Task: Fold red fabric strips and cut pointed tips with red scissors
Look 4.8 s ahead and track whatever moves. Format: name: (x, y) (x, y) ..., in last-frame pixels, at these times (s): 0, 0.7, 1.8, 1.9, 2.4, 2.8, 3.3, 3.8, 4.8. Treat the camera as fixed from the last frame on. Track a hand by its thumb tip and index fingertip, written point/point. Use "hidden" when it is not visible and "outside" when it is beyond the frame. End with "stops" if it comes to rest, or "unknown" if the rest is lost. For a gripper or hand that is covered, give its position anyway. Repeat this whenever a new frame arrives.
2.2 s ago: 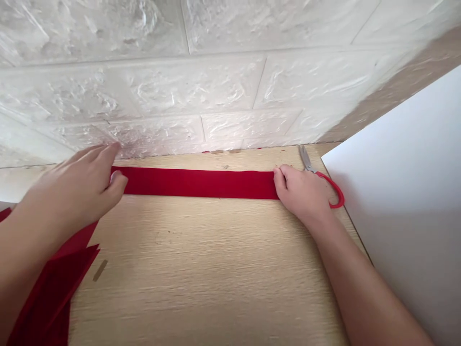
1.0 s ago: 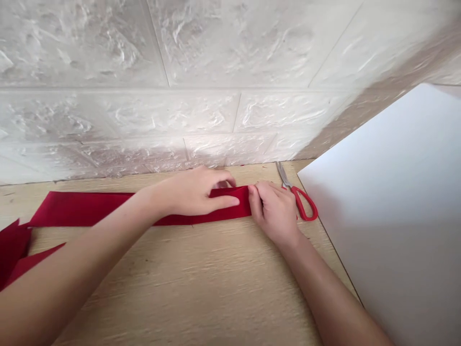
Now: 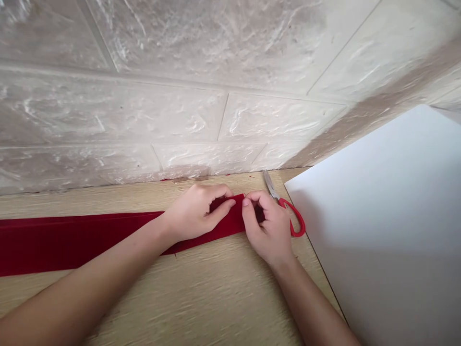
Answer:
red fabric strip: (122, 234) (114, 238) (112, 236) (112, 236) (105, 237) (110, 236) (108, 238) (89, 240) (96, 237)
red-handled scissors: (281, 205) (281, 205) (273, 208) (273, 209) (313, 257) (351, 285) (263, 305) (241, 284) (240, 270)
left hand: (232, 201)/(232, 207) (232, 198)/(227, 198) (231, 195)/(227, 195) (231, 194)/(227, 195) (227, 191)/(226, 191) (227, 191)/(226, 191) (220, 182)/(220, 184) (222, 173)/(223, 177) (225, 171)/(223, 180)
right hand: (246, 200)/(244, 210) (247, 200)/(243, 203) (267, 215)/(278, 207) (268, 216)/(278, 209) (291, 269)/(303, 243) (314, 278)/(316, 235) (232, 310)/(234, 265) (197, 264)/(217, 241) (201, 256)/(214, 244)

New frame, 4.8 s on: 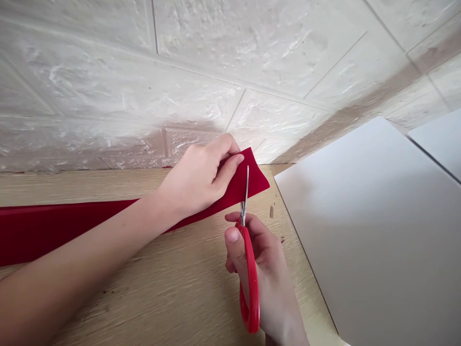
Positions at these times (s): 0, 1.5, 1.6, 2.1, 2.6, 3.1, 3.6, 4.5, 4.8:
red fabric strip: (119, 211) (127, 211) (127, 211) (124, 211) (128, 213) (129, 212) (130, 212) stops
red-handled scissors: (246, 242) (245, 236) (245, 236) (243, 232) (247, 231) stops
left hand: (238, 157)/(234, 166) (240, 164)/(236, 171) (240, 163)/(236, 171) (237, 162)/(234, 170) (242, 169)/(238, 178) (243, 171)/(238, 179) (243, 172)/(238, 181) (243, 177)/(238, 183) (243, 177)/(238, 185)
right hand: (222, 225)/(222, 223) (222, 217)/(219, 226) (222, 217)/(219, 226) (221, 217)/(218, 227) (221, 214)/(227, 232) (223, 215)/(223, 226) (223, 215)/(227, 231) (226, 214)/(233, 235) (225, 215)/(233, 237)

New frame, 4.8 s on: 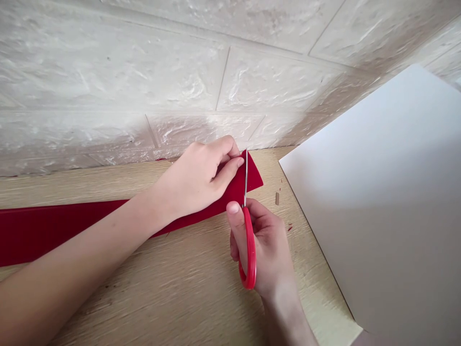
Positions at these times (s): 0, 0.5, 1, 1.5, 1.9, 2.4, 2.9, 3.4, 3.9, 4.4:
red fabric strip: (115, 207) (112, 208) (114, 207) (113, 206) (112, 205) (112, 206) (113, 205) (111, 206) (95, 214) (67, 225)
red-handled scissors: (247, 217) (251, 216) (251, 216) (250, 215) (250, 214) (251, 214) (250, 213) (268, 208) (283, 201) hidden
left hand: (239, 161)/(234, 170) (239, 165)/(235, 173) (238, 166)/(234, 174) (239, 166)/(235, 174) (238, 165)/(236, 175) (239, 170)/(237, 177) (239, 170)/(238, 178) (241, 171)/(238, 179) (246, 172)/(242, 178) (251, 174)/(246, 181)
right hand: (219, 204)/(233, 227) (223, 204)/(237, 226) (221, 204)/(234, 223) (219, 208)/(227, 220) (223, 205)/(227, 218) (226, 201)/(232, 222) (225, 202)/(232, 222) (245, 193)/(242, 197) (272, 206)/(286, 194) (240, 190)/(238, 187)

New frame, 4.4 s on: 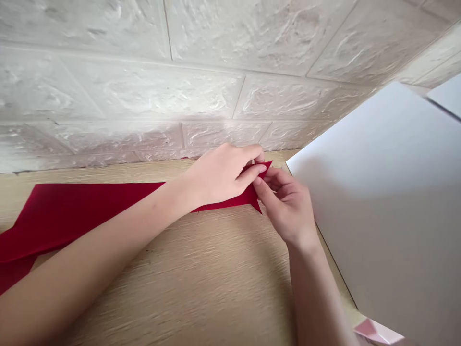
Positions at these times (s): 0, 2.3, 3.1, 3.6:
red fabric strip: (137, 195) (144, 235) (143, 233) (123, 212)
left hand: (261, 168)/(256, 174) (169, 201)/(154, 199) (172, 187)/(164, 184) (185, 198)/(173, 179)
right hand: (252, 178)/(250, 179) (279, 185)/(275, 195) (207, 238)/(199, 228) (192, 246)/(194, 245)

